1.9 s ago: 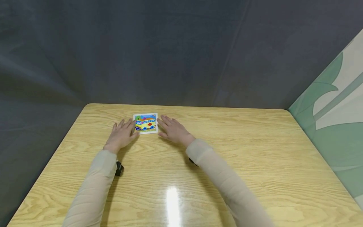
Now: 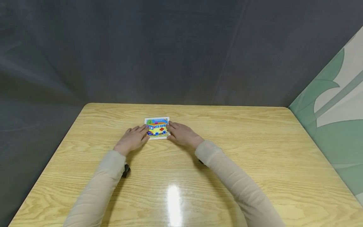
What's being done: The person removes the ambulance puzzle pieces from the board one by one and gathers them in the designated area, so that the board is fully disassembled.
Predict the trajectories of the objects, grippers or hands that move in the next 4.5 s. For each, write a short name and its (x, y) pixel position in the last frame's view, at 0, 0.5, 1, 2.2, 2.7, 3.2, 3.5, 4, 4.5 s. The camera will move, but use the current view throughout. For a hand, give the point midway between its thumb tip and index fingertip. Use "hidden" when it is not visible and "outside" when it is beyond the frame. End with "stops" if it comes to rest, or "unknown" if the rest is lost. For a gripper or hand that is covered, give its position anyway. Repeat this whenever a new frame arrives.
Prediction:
white ambulance puzzle board: (158, 128) (163, 131) (170, 134) (187, 140) (190, 142) stops
green tree corner puzzle piece: (150, 122) (156, 125) (162, 128) (179, 133) (182, 135) stops
blue and red edge puzzle piece: (157, 122) (163, 124) (169, 127) (186, 133) (189, 134) (188, 134) hidden hidden hidden
blue and orange corner puzzle piece: (164, 122) (170, 124) (177, 127) (194, 133) (197, 135) hidden hidden hidden hidden
left hand: (154, 132) (161, 135) (167, 138) (182, 145) (185, 146) (185, 143) unknown
right hand: (171, 132) (176, 134) (183, 137) (200, 144) (199, 135) (189, 134) (186, 134) stops

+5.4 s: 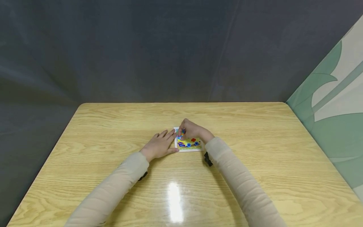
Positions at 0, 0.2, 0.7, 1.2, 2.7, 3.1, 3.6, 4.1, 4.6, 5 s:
green tree corner puzzle piece: (180, 132) (180, 132) (180, 132) (181, 132) (179, 131) (180, 131) (181, 127) (196, 121) (213, 121) (219, 123)
right hand: (184, 138) (183, 135) (182, 135) (182, 135) (182, 131) (184, 127) (186, 124) (203, 117) (220, 118) (226, 120)

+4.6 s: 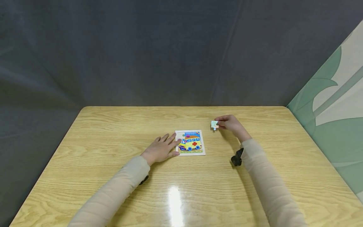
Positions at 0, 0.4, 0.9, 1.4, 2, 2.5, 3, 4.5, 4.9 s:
green tree corner puzzle piece: (214, 125) (220, 127) stops
right hand: (221, 122) (227, 124) (228, 125) (226, 124) (203, 129) (192, 135) stops

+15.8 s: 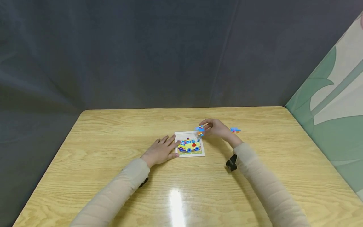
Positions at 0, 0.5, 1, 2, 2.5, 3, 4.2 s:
blue and orange corner puzzle piece: (200, 131) (219, 122) (239, 122) (248, 129) stops
right hand: (205, 130) (225, 120) (245, 120) (256, 127) (256, 129) (256, 128) (201, 133)

